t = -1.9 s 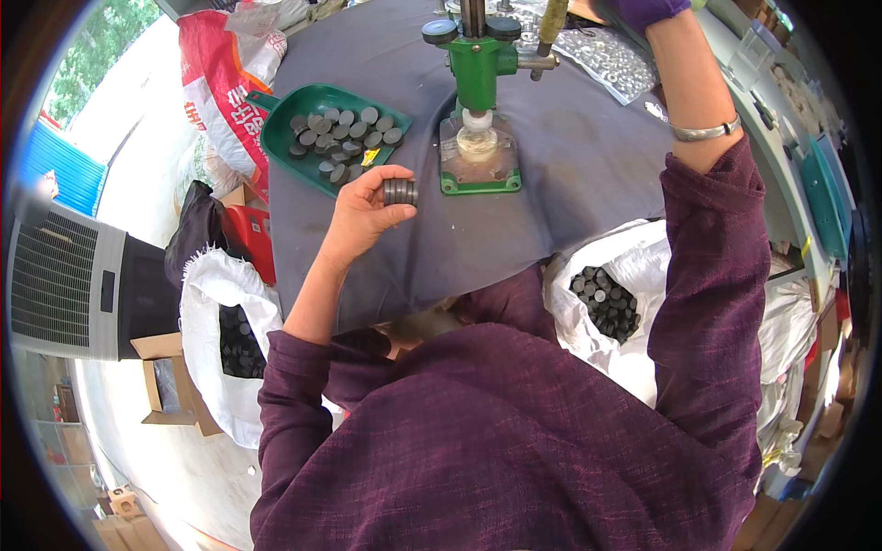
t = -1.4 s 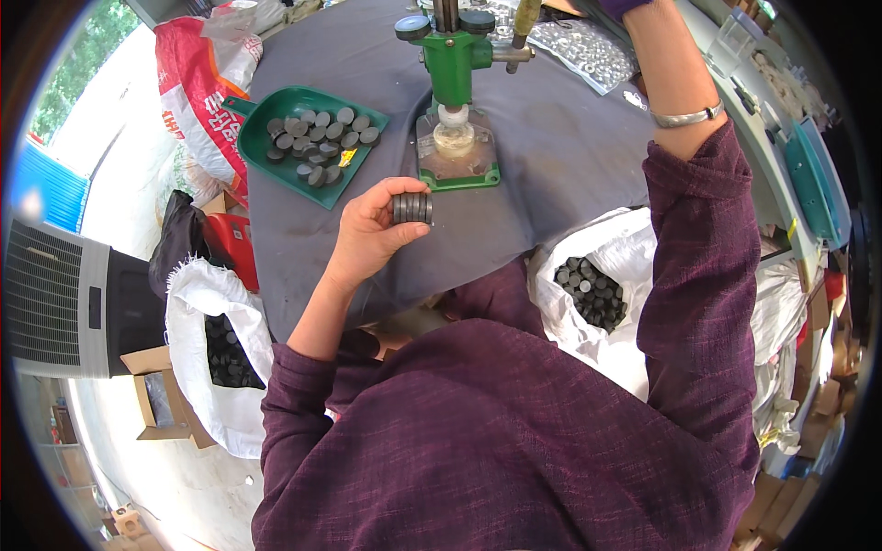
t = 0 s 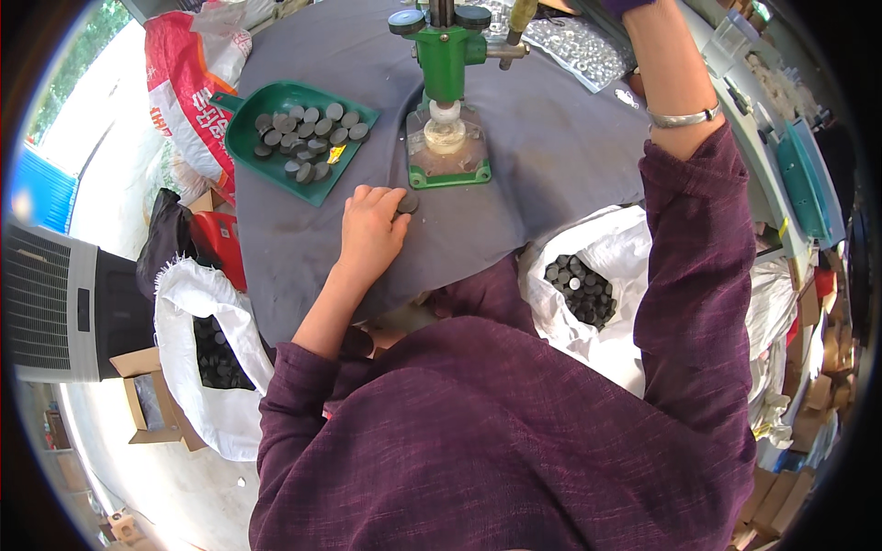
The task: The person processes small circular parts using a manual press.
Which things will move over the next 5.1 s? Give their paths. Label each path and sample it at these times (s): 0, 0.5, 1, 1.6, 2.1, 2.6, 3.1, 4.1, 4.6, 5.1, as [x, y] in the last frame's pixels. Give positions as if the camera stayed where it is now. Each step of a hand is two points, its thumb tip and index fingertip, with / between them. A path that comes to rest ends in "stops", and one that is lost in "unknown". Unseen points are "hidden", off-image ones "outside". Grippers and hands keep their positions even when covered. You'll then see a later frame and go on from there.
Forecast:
press lever with red knob: [522, 14] outside [527, 14] [524, 81] outside [526, 1] outside [523, 2] outside [519, 27]
dark round disc: [407, 202] [429, 134] [443, 128] [450, 128] [430, 143] [578, 255] hidden hidden hidden hidden
left hand: [405, 221]/[403, 194] [442, 147]/[409, 99] [453, 138]/[408, 94] [456, 134]/[414, 90] [426, 147]/[410, 117] [563, 244]/[558, 202] [306, 182]/[307, 164] [351, 187]/[347, 157] [448, 148]/[427, 130] [463, 143]/[442, 116]
right hand: outside outside outside [551, 137]/[532, 112] outside outside outside outside outside outside

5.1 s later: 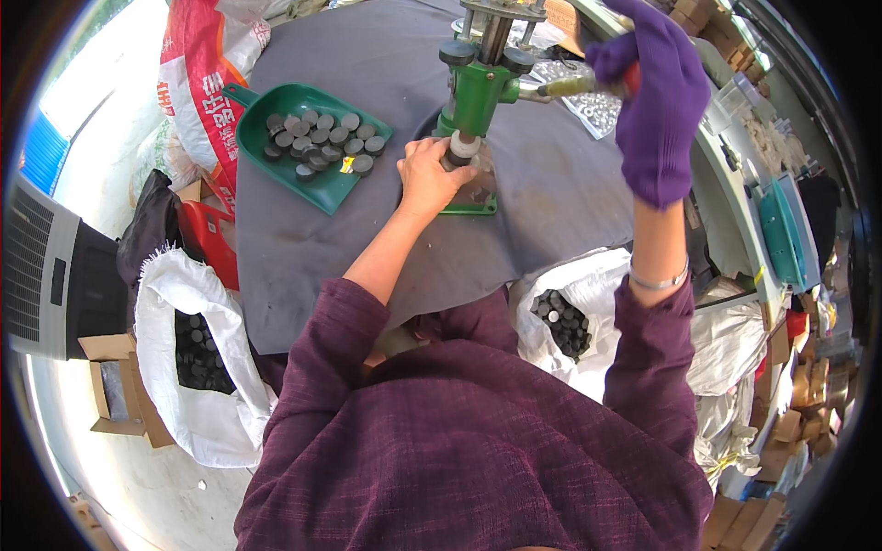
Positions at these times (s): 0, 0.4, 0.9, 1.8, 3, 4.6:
press lever with red knob: [572, 87] [548, 137] [572, 61] [549, 136] [555, 117] [570, 54]
dark round disc: [459, 157] [505, 123] stops
dark round disc: hidden hidden [415, 158] [491, 135] stops
dark round disc: hidden hidden hidden hidden [452, 158] [504, 173]
left hand: [471, 173]/[454, 144] [404, 161]/[395, 138] [417, 172]/[403, 141] [384, 143]/[383, 123] [453, 164]/[431, 115] [400, 149]/[387, 129]
right hand: [680, 46]/[650, 26] [567, 198]/[555, 173] outside [554, 205]/[543, 183] [590, 149]/[565, 130] outside

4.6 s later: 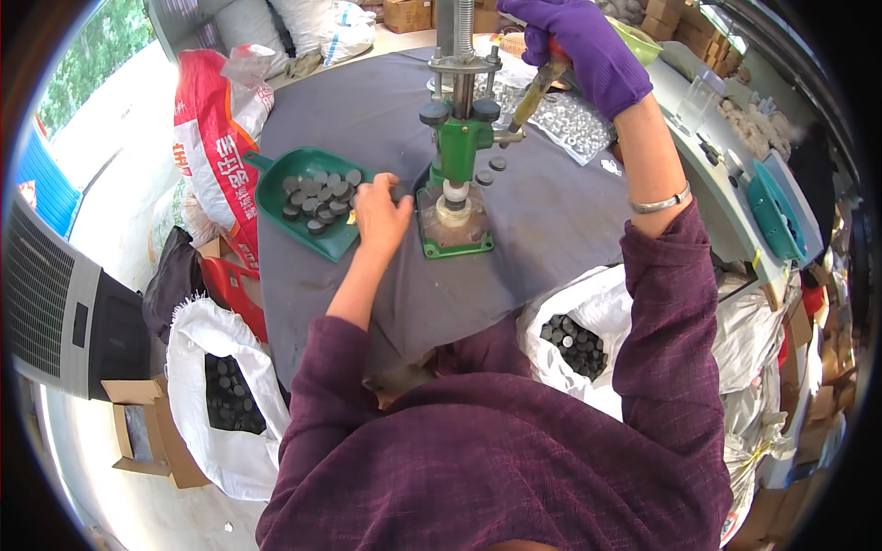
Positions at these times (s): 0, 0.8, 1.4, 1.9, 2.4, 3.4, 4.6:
press lever with red knob: [532, 96] [524, 149] [533, 126] [529, 89] [526, 86] [521, 150] [530, 88]
dark round disc: [400, 191] [449, 203] stops
dark round disc: hidden hidden hidden hidden [436, 208] [455, 206] [455, 206]
left hand: [405, 200]/[391, 183] [455, 211]/[426, 179] [368, 212]/[364, 207] [366, 211]/[364, 203] [438, 217]/[421, 176] [344, 205]/[338, 188] [365, 208]/[353, 191]
right hand: [512, 3]/[503, 11] [546, 160]/[534, 135] [536, 61]/[511, 58] outside/[498, 11] outside/[500, 5] [531, 160]/[516, 146] [510, 2]/[498, 10]

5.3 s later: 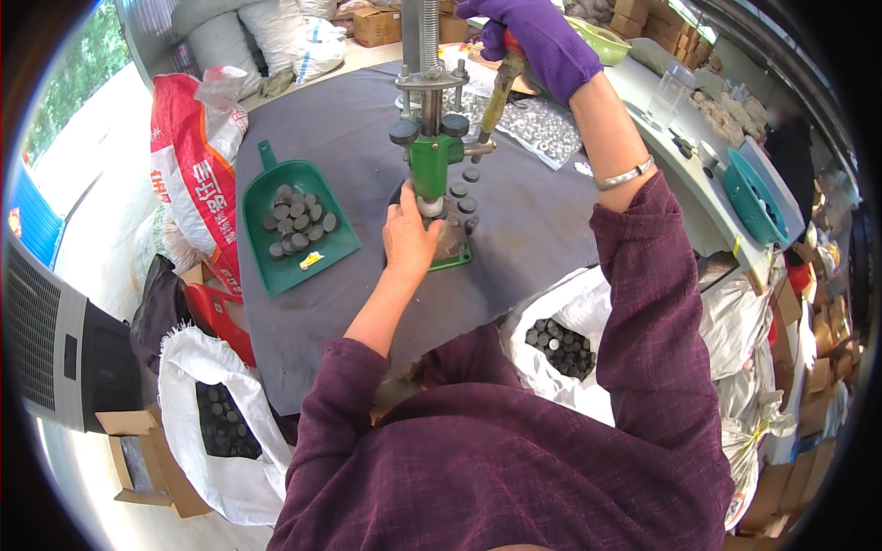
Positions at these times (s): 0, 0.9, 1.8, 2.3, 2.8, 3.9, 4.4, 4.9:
press lever with red knob: [499, 96] [500, 131] [505, 110] [501, 106] [498, 147] [504, 107] [499, 106] [502, 134]
dark round disc: hidden hidden hidden [418, 222] [426, 217] [434, 215] [434, 215] hidden
left hand: [441, 224]/[410, 179] [434, 222]/[396, 185] [339, 225]/[331, 214] [425, 232]/[413, 211] [436, 222]/[399, 181] [333, 242]/[325, 226] [423, 234]/[397, 189] [440, 224]/[401, 182]
right hand: [487, 14]/[470, 15] [521, 50]/[497, 51] [493, 21]/[478, 31] [499, 10]/[473, 16] [533, 108]/[509, 92] [503, 8]/[478, 13] [501, 4]/[478, 9] [532, 60]/[507, 53]

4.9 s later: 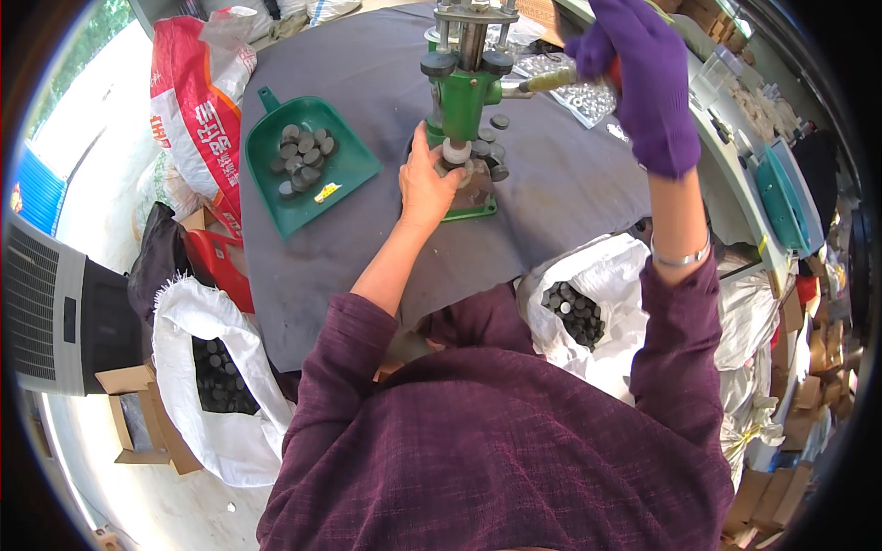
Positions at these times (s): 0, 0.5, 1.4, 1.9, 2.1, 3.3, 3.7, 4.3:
press lever with red knob: [554, 80] [539, 116] [555, 62] [556, 62] [555, 60] [545, 113] [555, 76] [553, 76]
dark round disc: hidden hidden hidden hidden [358, 157] [459, 168] [459, 168] hidden
left hand: [463, 173]/[422, 125] [378, 161]/[371, 138] [330, 178]/[323, 167] [336, 172]/[327, 162] [358, 165]/[347, 143] [354, 156]/[346, 141] [333, 174]/[321, 164] [449, 179]/[426, 135]
right hand: [598, 5]/outside [564, 163]/[545, 133] outside outside outside [567, 163]/[548, 137] outside outside

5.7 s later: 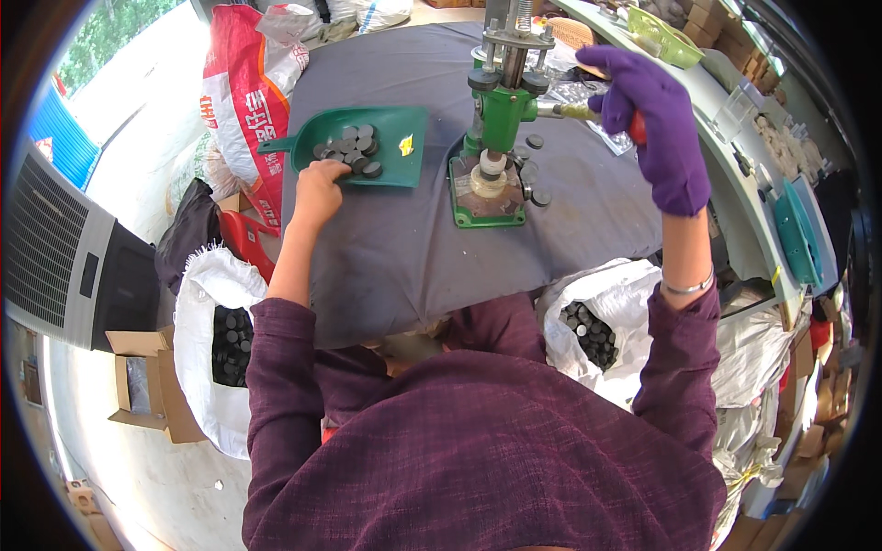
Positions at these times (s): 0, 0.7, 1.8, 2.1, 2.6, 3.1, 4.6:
press lever with red knob: [579, 112] [585, 99] [582, 97] [578, 115] [578, 133] [569, 70] [554, 62]
dark round disc: hidden [385, 139] [483, 175] [487, 173] [494, 175] stops
left hand: [340, 176]/[346, 169] [387, 150]/[378, 146] [485, 190]/[467, 142] [493, 186]/[464, 139] [477, 197]/[463, 157] [476, 198]/[463, 164] [452, 132]/[468, 138]
right hand: [619, 73]/[588, 59] [622, 27]/[587, 19] [626, 21]/[589, 18] [630, 93]/[597, 71] [609, 156]/[591, 136] outside [513, 154]/[510, 140]

